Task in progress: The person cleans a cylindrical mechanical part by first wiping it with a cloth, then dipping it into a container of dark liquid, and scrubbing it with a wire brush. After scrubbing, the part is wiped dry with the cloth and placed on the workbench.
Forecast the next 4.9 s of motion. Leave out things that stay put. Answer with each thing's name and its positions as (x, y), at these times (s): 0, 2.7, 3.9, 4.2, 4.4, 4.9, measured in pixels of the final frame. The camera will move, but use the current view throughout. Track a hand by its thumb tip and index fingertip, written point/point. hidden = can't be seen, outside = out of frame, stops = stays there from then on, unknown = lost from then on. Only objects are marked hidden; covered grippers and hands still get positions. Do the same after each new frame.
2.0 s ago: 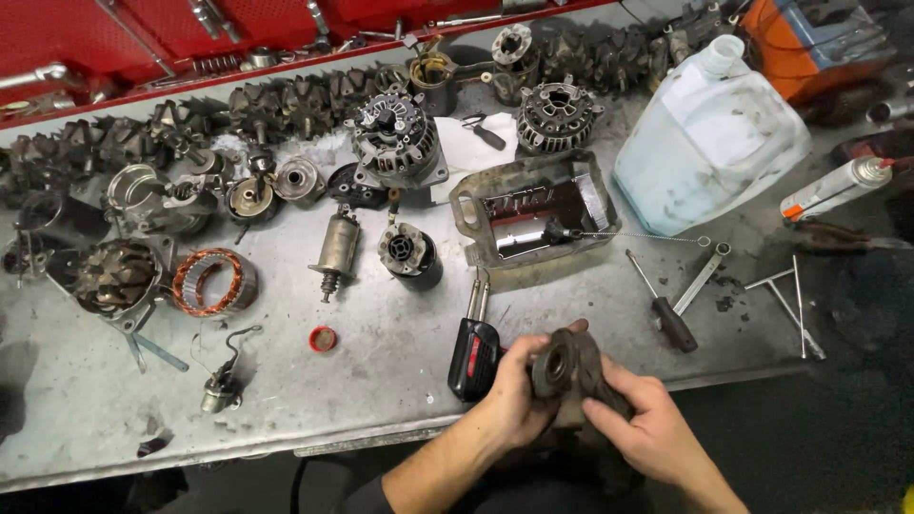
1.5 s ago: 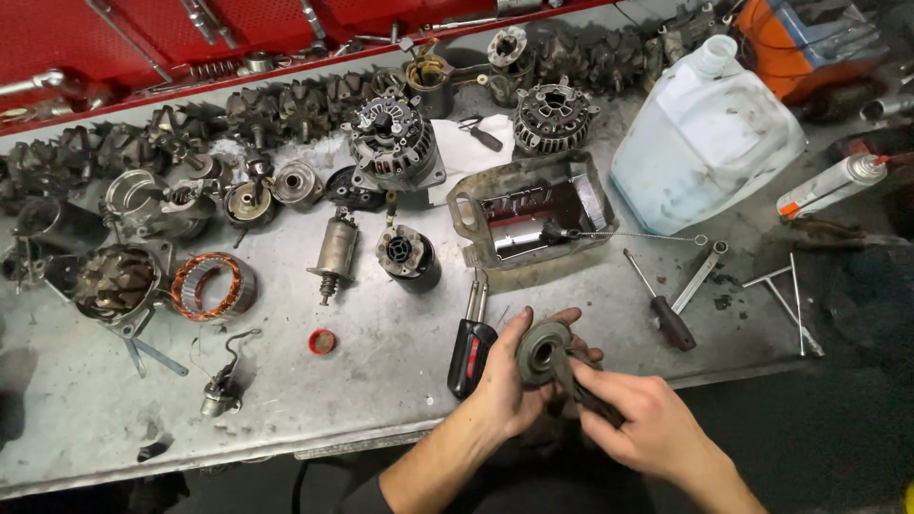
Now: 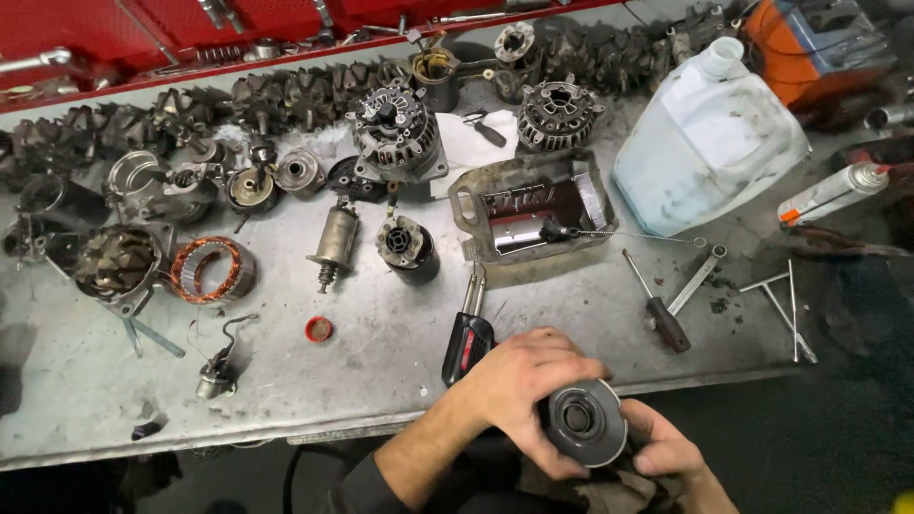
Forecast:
round gray metal part with center hole: (584, 421) (362, 336) (376, 343) stops
dirty brown cloth: (628, 483) (594, 375) stops
left hand: (574, 463)/(600, 378) (386, 335)/(366, 326) (530, 333)/(530, 334) (545, 352)/(543, 350) (541, 348)/(540, 347) (565, 404)/(563, 403)
right hand: (650, 456)/(598, 414) (644, 391)/(666, 359) (623, 328)/(657, 303) (633, 337)/(659, 316) (631, 356)/(647, 340) (665, 461)/(667, 435)

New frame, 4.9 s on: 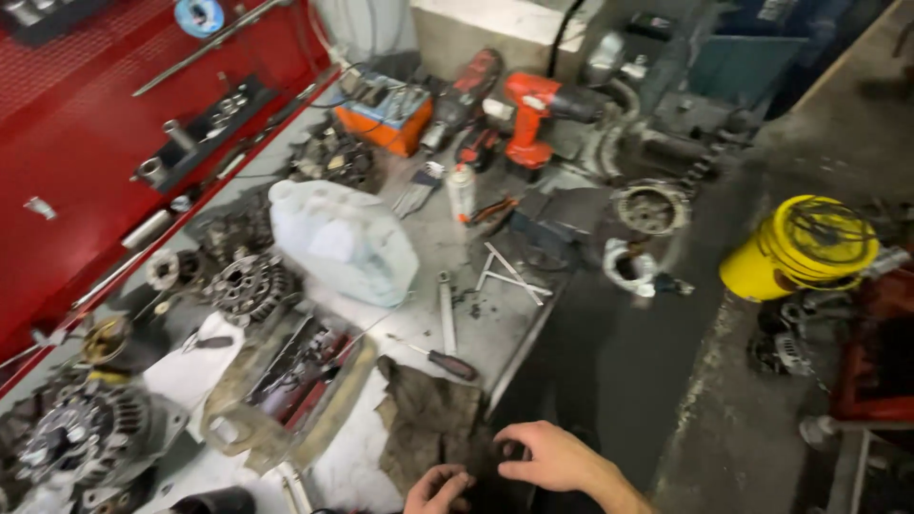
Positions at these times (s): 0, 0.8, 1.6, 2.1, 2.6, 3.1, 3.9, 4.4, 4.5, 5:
cut-open plastic canister tray: (293, 388) (293, 388) (293, 388) (293, 388) (293, 388) (293, 388) (293, 388) (296, 374) (295, 374) (305, 374)
white plastic jug of blue liquid: (343, 243) (343, 243) (343, 243) (343, 243) (343, 243) (343, 243) (343, 243) (343, 243) (346, 236) (331, 221)
left hand: (457, 473)/(460, 471) (608, 456)/(601, 456) (557, 433)/(540, 431) (377, 457)/(383, 454) (391, 430)/(398, 426) (399, 425)/(406, 423) (330, 401)/(350, 410) (316, 401)/(334, 398) (315, 404)/(324, 400) (333, 415)/(343, 411)
right hand: (503, 471)/(498, 444) (711, 437)/(687, 419) (661, 419)/(642, 403) (508, 485)/(477, 458) unknown

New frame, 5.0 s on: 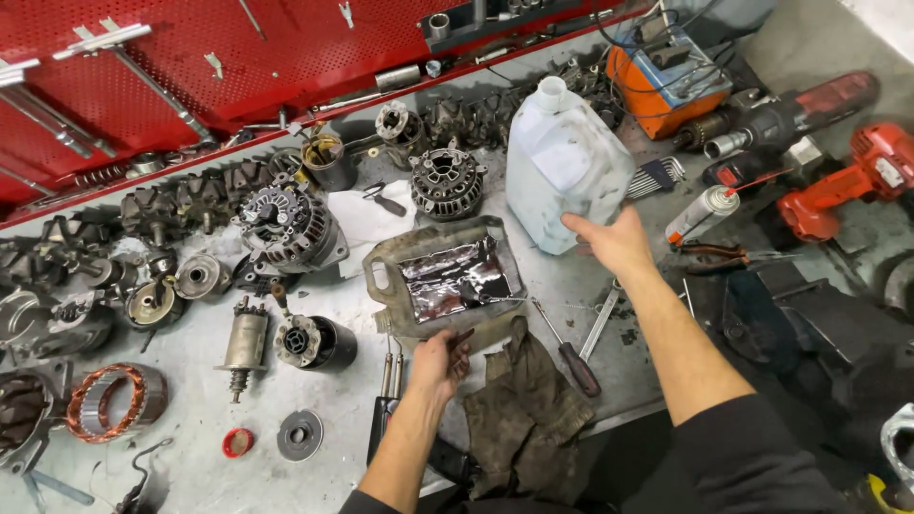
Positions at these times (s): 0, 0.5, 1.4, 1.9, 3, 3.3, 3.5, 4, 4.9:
dirty brown cloth: (523, 414) (523, 414) (523, 414) (523, 414) (523, 414) (523, 414) (523, 414) (523, 414) (520, 453)
cut-open plastic canister tray: (447, 283) (469, 293) (640, 356) (637, 323) (644, 328) (638, 333) (632, 337) (621, 348) (627, 350)
wire brush with loop handle: (528, 300) (550, 336) (739, 462) (747, 438) (731, 406) (718, 374) (737, 395) (729, 419) (738, 428)
left hand: (449, 331)/(458, 334) (466, 359)/(470, 361) (617, 417)/(609, 406) (620, 375)/(624, 383) (620, 371)/(616, 386) (597, 377)/(590, 385) (592, 383)/(581, 390) (573, 401)/(564, 413) (496, 407)/(495, 399)
right hand: (567, 218)/(587, 205) (581, 358)/(588, 333) (748, 499)/(742, 489) (750, 470)/(746, 456) (730, 425)/(736, 417) (718, 391)/(717, 379) (702, 366)/(698, 358) (686, 387)/(681, 389) (687, 390)/(677, 388)

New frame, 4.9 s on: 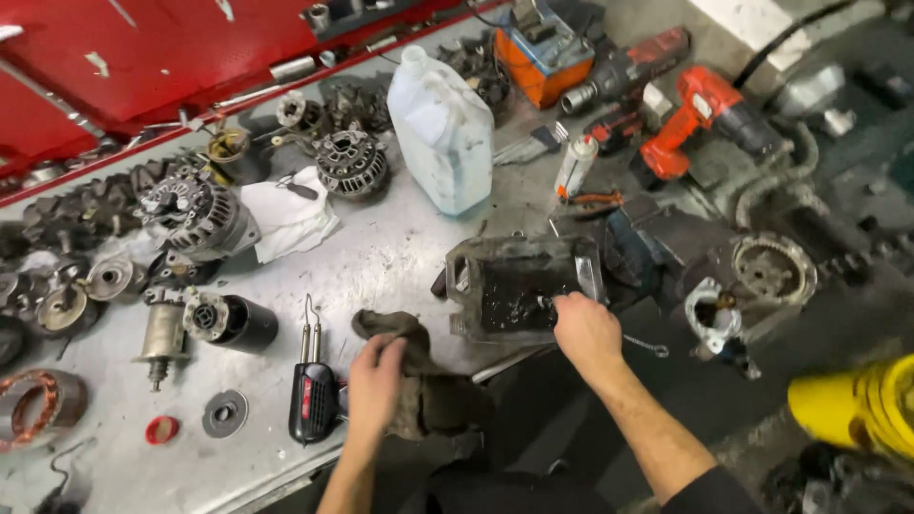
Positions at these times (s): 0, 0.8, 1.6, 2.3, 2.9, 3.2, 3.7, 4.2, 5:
dirty brown cloth: (426, 383) (506, 486) (602, 445) (634, 509) outside outside outside (528, 509) outside
wire brush with loop handle: (606, 331) (602, 318) (885, 394) outside outside (828, 467) (823, 462) outside (646, 367)
left hand: (399, 343)/(401, 339) (436, 489)/(431, 501) (568, 423)/(567, 435) (602, 489)/(598, 502) outside (513, 509)/outside (510, 496)/(494, 505) (500, 491)/(491, 503) outside
right hand: (569, 310)/(563, 312) (564, 315)/(564, 320) (858, 365)/(861, 354) (853, 373)/(842, 360) (878, 399)/(876, 389) (765, 393)/(764, 394) (770, 383)/(772, 376) outside (593, 351)/(591, 342)

